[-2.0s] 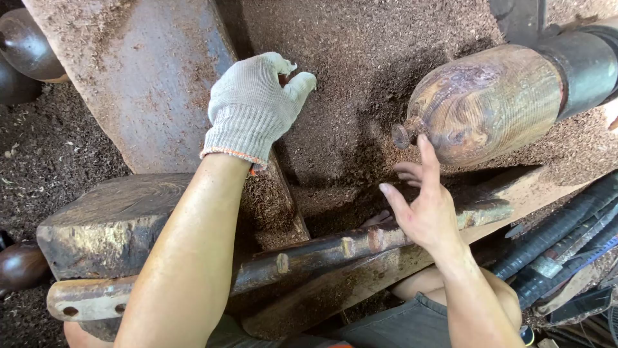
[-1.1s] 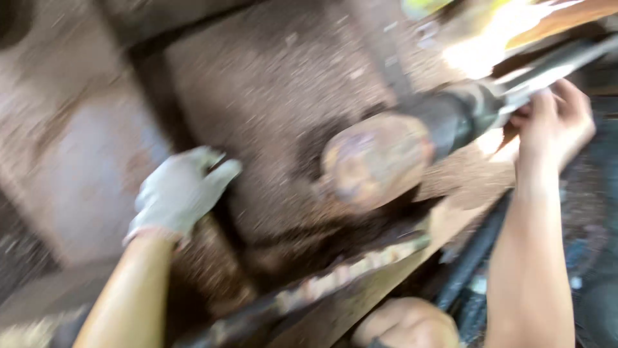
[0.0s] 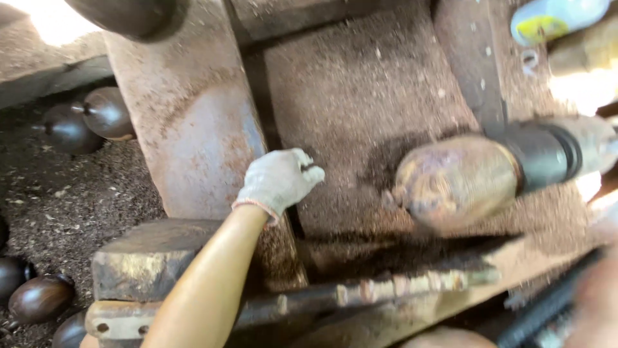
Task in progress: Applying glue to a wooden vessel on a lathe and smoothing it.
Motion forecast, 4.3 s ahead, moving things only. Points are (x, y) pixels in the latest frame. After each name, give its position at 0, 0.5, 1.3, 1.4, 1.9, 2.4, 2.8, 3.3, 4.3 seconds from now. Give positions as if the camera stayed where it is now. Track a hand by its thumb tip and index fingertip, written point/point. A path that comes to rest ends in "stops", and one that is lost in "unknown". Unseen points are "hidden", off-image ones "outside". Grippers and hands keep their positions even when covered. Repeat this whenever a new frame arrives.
small plastic glue bottle with long nozzle: hidden (433, 261) (427, 249) (427, 249) (428, 249) (428, 249) (429, 252) (437, 212) (79, 223)
left hand: (322, 175)/(305, 167) (325, 171)/(302, 152) (323, 171)/(301, 153) (323, 171)/(301, 153) (323, 171)/(302, 154) (325, 170)/(304, 153) (325, 169)/(304, 152) (373, 222)/(364, 187) (95, 218)/(90, 205)

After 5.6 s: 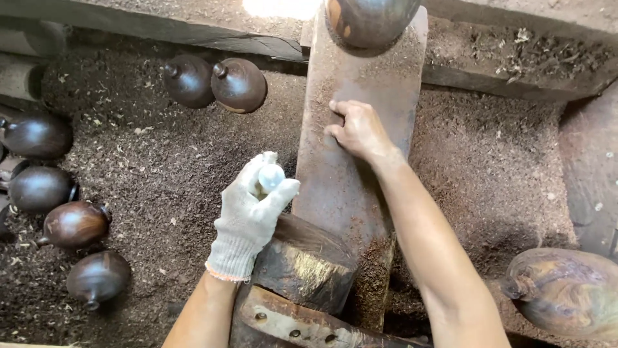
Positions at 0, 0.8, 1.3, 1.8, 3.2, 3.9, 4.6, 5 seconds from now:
small plastic glue bottle with long nozzle: (270, 177) (257, 146) (259, 152) (408, 241) (514, 293) (512, 291) (581, 262) (537, 223)
left hand: (294, 186)/(276, 156) (271, 162)/(269, 163) (273, 163)/(271, 148) (419, 238)/(410, 211) (526, 317)/(507, 288) (523, 313)/(506, 283) (586, 288)/(586, 244) (538, 237)/(530, 187)
right hand: (326, 134)/(333, 103) (504, 295)/(504, 292) (505, 284)/(522, 289) (479, 311)/(524, 289) (501, 315)/(499, 315) (496, 313)/(494, 310) (446, 297)/(446, 278) (371, 234)/(365, 219)

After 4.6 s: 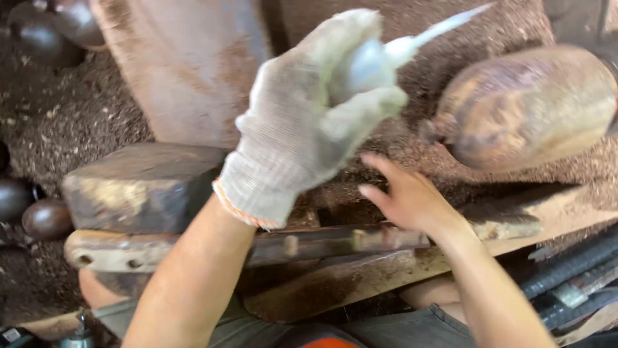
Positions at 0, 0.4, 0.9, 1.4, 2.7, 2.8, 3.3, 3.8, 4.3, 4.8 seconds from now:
small plastic glue bottle with long nozzle: (372, 66) (264, 41) (278, 56) (287, 62) (311, 75) (316, 76) (312, 80) (311, 83) (317, 86) (359, 144)
oval light-grained wooden vessel: (526, 108) (526, 108) (526, 108) (526, 108) (526, 108) (526, 108) (526, 108) (514, 92) (526, 91) (503, 96)
left hand: (397, 101)/(366, 33) (286, 62)/outside (307, 76)/(267, 17) (311, 74)/(276, 37) (337, 100)/(315, 34) (342, 99)/(317, 31) (337, 103)/(311, 40) (337, 110)/(315, 46) (342, 112)/(315, 43) (367, 168)/(350, 140)
right hand: (367, 186)/(371, 164) (297, 151)/(290, 138) (351, 188)/(332, 161) (408, 151)/(398, 129) (408, 178)/(428, 135) (411, 175)/(427, 134) (465, 148)/(502, 118) (417, 131)/(444, 83) (424, 137)/(452, 81) (539, 65)/(534, 74)

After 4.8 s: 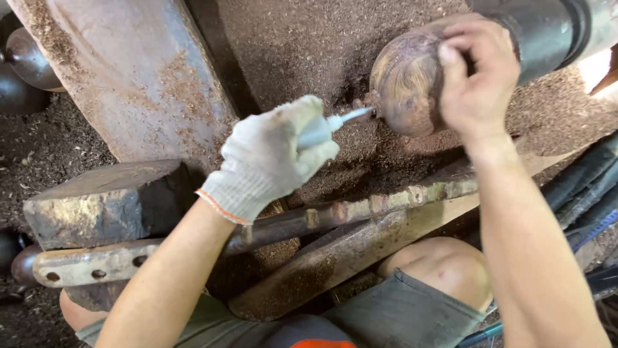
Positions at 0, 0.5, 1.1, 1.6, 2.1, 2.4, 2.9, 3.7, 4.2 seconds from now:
small plastic glue bottle with long nozzle: (316, 131) (330, 140) (329, 139) (326, 133) (329, 135) (328, 137) (332, 135) (326, 126) (311, 106)
oval light-grained wooden vessel: (439, 75) (444, 83) (437, 82) (438, 83) (438, 85) (431, 88) (438, 87) (442, 87) (436, 86)
left hand: (326, 151)/(309, 130) (349, 153)/(325, 125) (347, 153)/(323, 129) (341, 144)/(311, 136) (346, 150)/(319, 131) (345, 150)/(319, 135) (348, 147)/(321, 133) (343, 137)/(317, 126) (328, 121)/(305, 106)
right hand: (449, 43)/(449, 51) (457, 53)/(455, 55) (466, 49)/(450, 54) unknown

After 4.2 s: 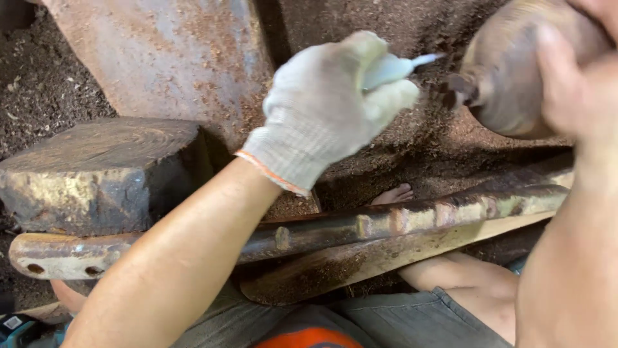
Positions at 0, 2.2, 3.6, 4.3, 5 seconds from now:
small plastic glue bottle with long nozzle: (387, 71) (398, 44) (349, 16) (358, 33) (365, 37)
oval light-grained wooden vessel: (536, 66) (528, 69) (573, 76) (567, 75) (578, 73)
left hand: (410, 97)/(376, 69) (434, 80)/outside (401, 34)/outside (415, 40)/outside (416, 48)/outside
right hand: (566, 58)/(580, 18) (494, 41)/(511, 50) (403, 117)/(417, 108) (418, 115)/(411, 94) (431, 188)/(445, 142)

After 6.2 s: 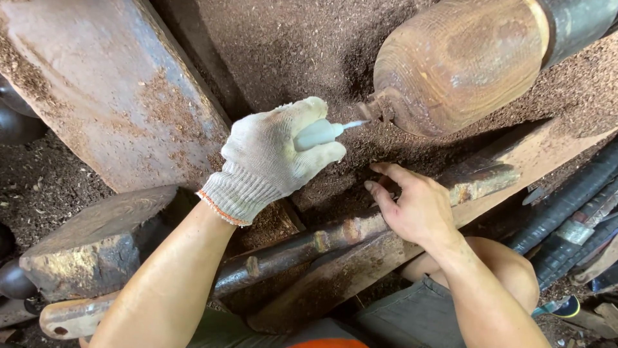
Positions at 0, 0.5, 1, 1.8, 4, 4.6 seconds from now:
oval light-grained wooden vessel: (458, 66) (458, 66) (450, 71) (450, 68) (435, 74) (435, 71)
right hand: (371, 185)/(373, 165) (435, 138)/(432, 125) outside/(418, 11) (484, 51)/(480, 30) (475, 45)/(469, 38) (459, 58)/(471, 27)

